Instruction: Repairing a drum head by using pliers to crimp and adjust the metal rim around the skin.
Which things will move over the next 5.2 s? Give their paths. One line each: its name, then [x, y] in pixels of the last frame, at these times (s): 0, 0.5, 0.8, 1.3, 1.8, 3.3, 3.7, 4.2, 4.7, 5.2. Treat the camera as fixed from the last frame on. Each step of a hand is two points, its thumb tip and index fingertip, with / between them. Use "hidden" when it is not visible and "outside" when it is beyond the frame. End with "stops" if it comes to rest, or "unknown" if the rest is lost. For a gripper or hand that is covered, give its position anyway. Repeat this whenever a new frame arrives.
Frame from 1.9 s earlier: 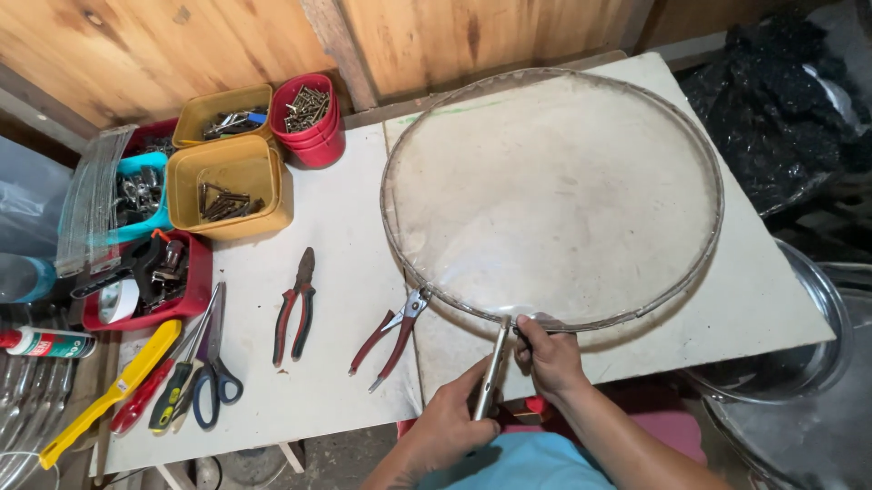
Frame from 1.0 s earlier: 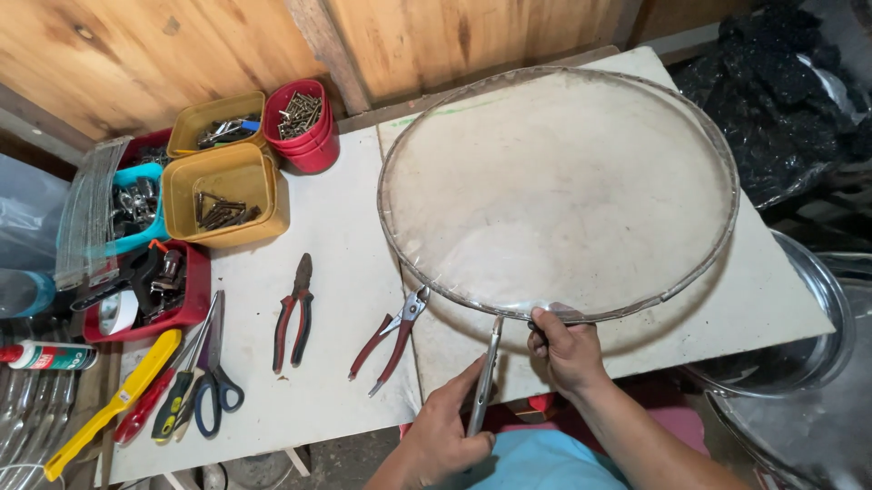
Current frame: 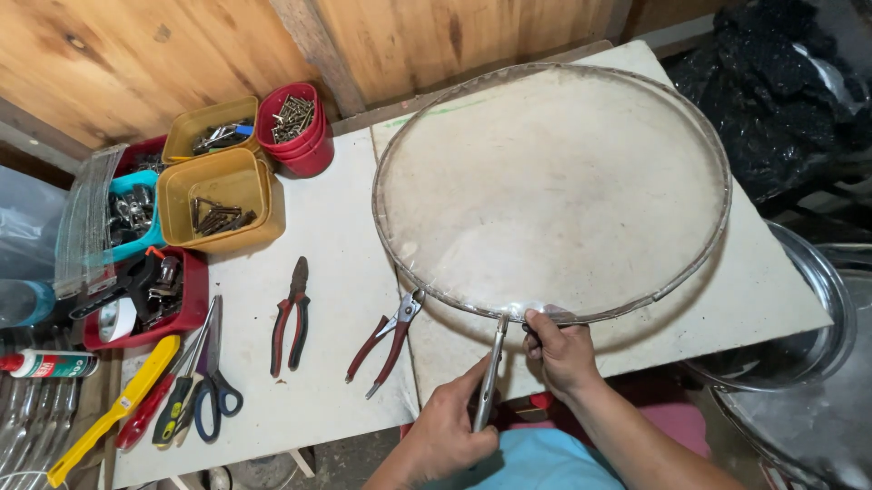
clear drum head with metal rim: [552, 192] [550, 193] [547, 194] [540, 194] [544, 191] [531, 189] [538, 192] stops
silver locking pliers: [489, 377] [489, 374] [490, 376] [470, 371] [468, 364] [477, 358] [479, 364] [467, 370] [475, 363] [477, 365]
red-handled slip-joint pliers: [395, 332] [395, 332] [395, 332] [395, 332] [395, 332] [435, 342] [442, 341] [436, 350] [450, 348] [442, 347]
left hand: [489, 430]/[508, 352] [488, 429]/[515, 378] [486, 429]/[511, 372] [490, 403]/[484, 388] [479, 369]/[470, 388] [429, 382]/[455, 360] [437, 372]/[449, 370] [432, 385]/[430, 389] [445, 392]/[432, 392] [438, 389]/[447, 388]
right hand: [530, 310]/[535, 329] [529, 313]/[533, 330] [529, 316]/[531, 337] [470, 469]/[474, 433] [435, 465]/[401, 465] [438, 443]/[444, 459] [441, 439]/[458, 460] [427, 440]/[446, 447] [438, 436]/[451, 452] [437, 444]/[454, 449]

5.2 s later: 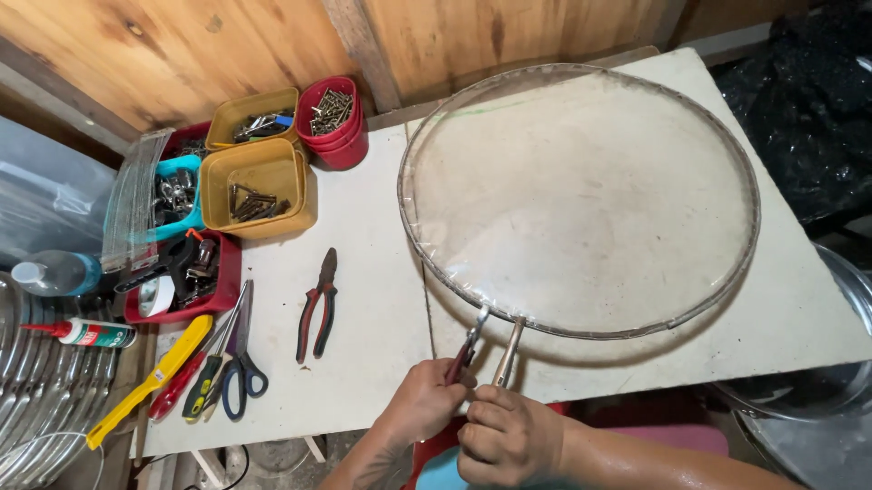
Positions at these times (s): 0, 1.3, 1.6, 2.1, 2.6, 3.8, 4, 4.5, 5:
silver locking pliers: [504, 372] [504, 375] [502, 373] [505, 376] [503, 378] [489, 369] [483, 367] [484, 378] [501, 380]
red-handled slip-joint pliers: [466, 350] [459, 346] [485, 355] [484, 355] [481, 357] [426, 341] stops
left hand: [458, 391]/[468, 391] [462, 377]/[459, 388] [475, 396]/[461, 398] [477, 394]/[469, 401] [475, 393]/[470, 402] [487, 394]/[496, 399] [483, 398]/[478, 401] [476, 417]/[483, 419] [497, 435]/[514, 395]
right hand: [460, 448]/[475, 454] [457, 443]/[481, 454] [461, 440]/[474, 451] [461, 447]/[476, 455] [460, 445]/[475, 454] [439, 475]/[415, 472] [475, 471]/[455, 449] [574, 350]/[574, 357] [542, 320]/[562, 332]

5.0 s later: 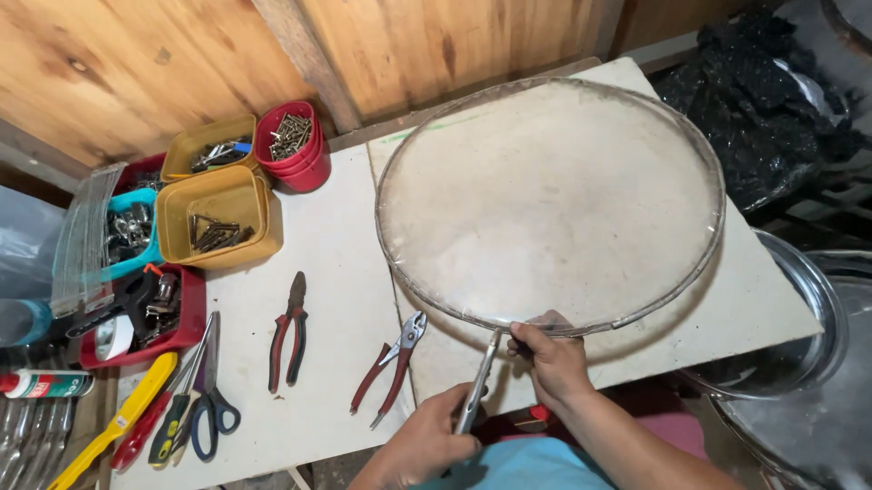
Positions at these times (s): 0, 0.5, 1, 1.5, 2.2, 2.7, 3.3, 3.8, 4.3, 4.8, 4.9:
silver locking pliers: [477, 388] [485, 386] [487, 387] [485, 389] [491, 375] [499, 378] [500, 375] [505, 380] [483, 387] stops
red-handled slip-joint pliers: [398, 357] [398, 357] [398, 357] [398, 357] [398, 357] [402, 359] [428, 372] [449, 358] [437, 361] [447, 363] [450, 361]
left hand: [476, 444]/[492, 402] [479, 436]/[497, 408] [489, 431]/[491, 423] [484, 429]/[487, 421] [472, 361]/[453, 401] [407, 374]/[390, 356] [442, 394]/[454, 393] [441, 397]/[466, 370] [424, 398]/[419, 399] [435, 405]/[455, 392] [439, 403]/[458, 395]
right hand: [514, 325]/[534, 335] [515, 321]/[535, 332] [514, 325]/[534, 336] [510, 339]/[509, 368] [457, 461]/[452, 453] [466, 460]/[473, 460] [464, 451]/[470, 460] [457, 447]/[480, 476] [448, 448]/[451, 460] [448, 442]/[449, 455] [448, 452]/[451, 459]

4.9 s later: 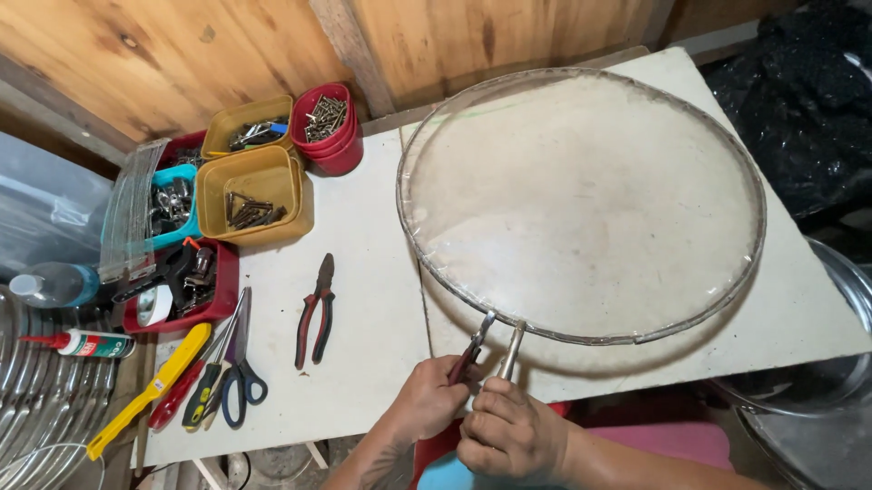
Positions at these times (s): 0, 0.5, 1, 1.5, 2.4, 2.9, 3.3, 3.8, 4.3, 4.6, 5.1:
clear drum head with metal rim: [580, 204] [584, 203] [585, 203] [585, 203] [584, 203] [581, 198] [601, 210] stops
silver locking pliers: [504, 374] [503, 370] [506, 369] [507, 372] [490, 375] [481, 370] [486, 380] [500, 387] [522, 386] stops
red-handled slip-joint pliers: [471, 350] [470, 348] [481, 352] [468, 349] [423, 340] stops
left hand: [458, 390]/[477, 384] [458, 389]/[461, 392] [465, 390]/[461, 393] [464, 384]/[458, 391] [456, 359]/[450, 359] [481, 396]/[487, 397] [478, 420]/[489, 413] [494, 436]/[517, 386] [516, 433]/[548, 380] [520, 429]/[551, 391] [522, 430]/[537, 409]
right hand: [468, 439]/[469, 446] [466, 422]/[468, 435] [469, 425]/[469, 437] [471, 423]/[471, 435] [458, 456]/[441, 421] [485, 435]/[491, 409] [563, 350]/[565, 364] [556, 328]/[557, 345] [553, 324]/[558, 337] [552, 324]/[558, 336] [550, 329]/[550, 339]

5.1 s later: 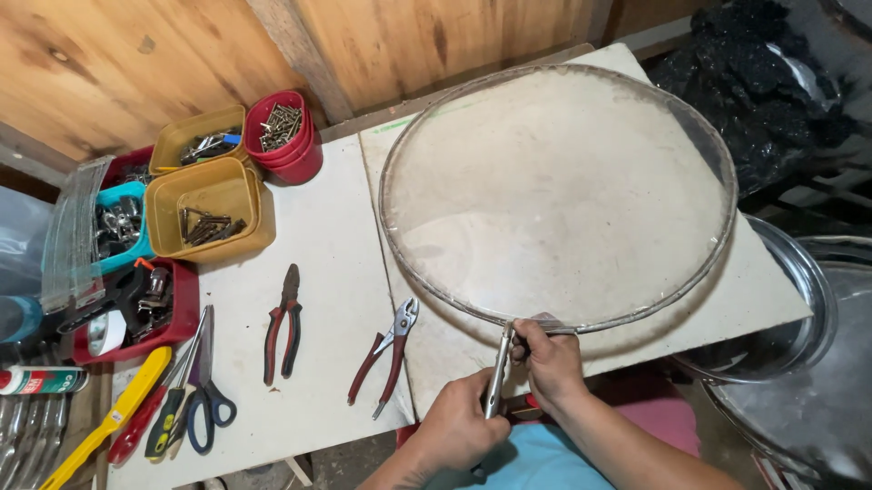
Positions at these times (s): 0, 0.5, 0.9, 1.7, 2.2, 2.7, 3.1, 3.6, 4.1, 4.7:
silver locking pliers: [496, 380] [490, 383] [485, 363] [492, 361] [482, 361] [486, 357] stops
red-handled slip-joint pliers: [392, 344] [392, 344] [392, 344] [398, 343] [392, 357] [435, 337] [439, 333] [438, 334] [447, 334] [453, 336]
left hand: [495, 422]/[509, 400] [515, 408]/[498, 408] [490, 384]/[486, 393] [410, 363]/[392, 338] [407, 375]/[412, 376] [422, 381]/[450, 351] [424, 375]/[444, 360] [424, 379]/[439, 374] [430, 378]/[435, 380] [447, 373]/[442, 379]
right hand: [518, 321]/[519, 331] [517, 400]/[522, 395] [475, 429]/[448, 433] [458, 444]/[461, 445] [445, 441]/[448, 443] [453, 432]/[453, 441] [455, 428]/[457, 442] [444, 420]/[450, 431] stops

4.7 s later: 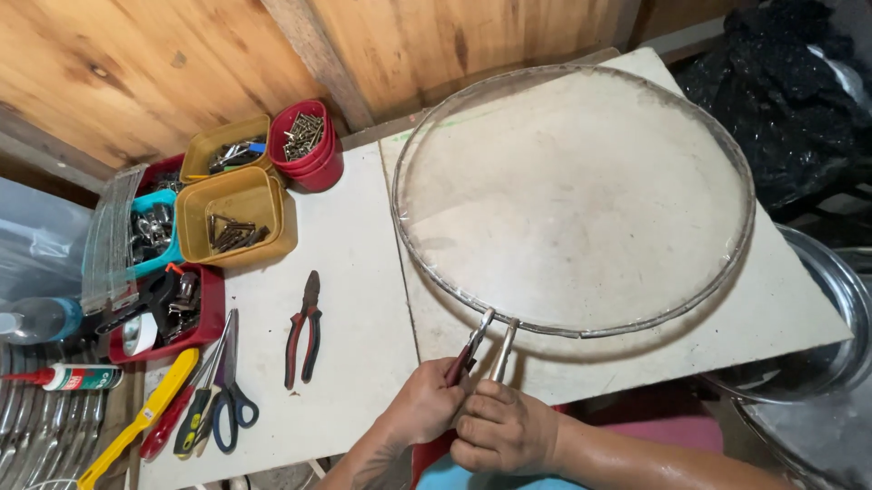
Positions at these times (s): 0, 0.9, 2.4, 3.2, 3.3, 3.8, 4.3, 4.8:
silver locking pliers: [497, 373] [493, 371] [476, 378] [501, 380] [501, 378] [496, 386] [504, 391] [505, 393]
red-handled slip-joint pliers: [467, 351] [474, 355] [420, 350] stops
left hand: [461, 388]/[456, 394] [469, 397]/[471, 397] [474, 425]/[480, 411] [495, 429]/[505, 409] [498, 426]/[505, 409] [492, 435]/[512, 406] [500, 436]/[513, 420] [504, 434]/[508, 426]
right hand: [456, 434]/[461, 445] [456, 429]/[453, 435] [527, 328]/[531, 338] [544, 320]/[543, 329] [543, 324]/[544, 333] [538, 326]/[539, 337] [540, 329]/[542, 338] [540, 333]/[537, 343]

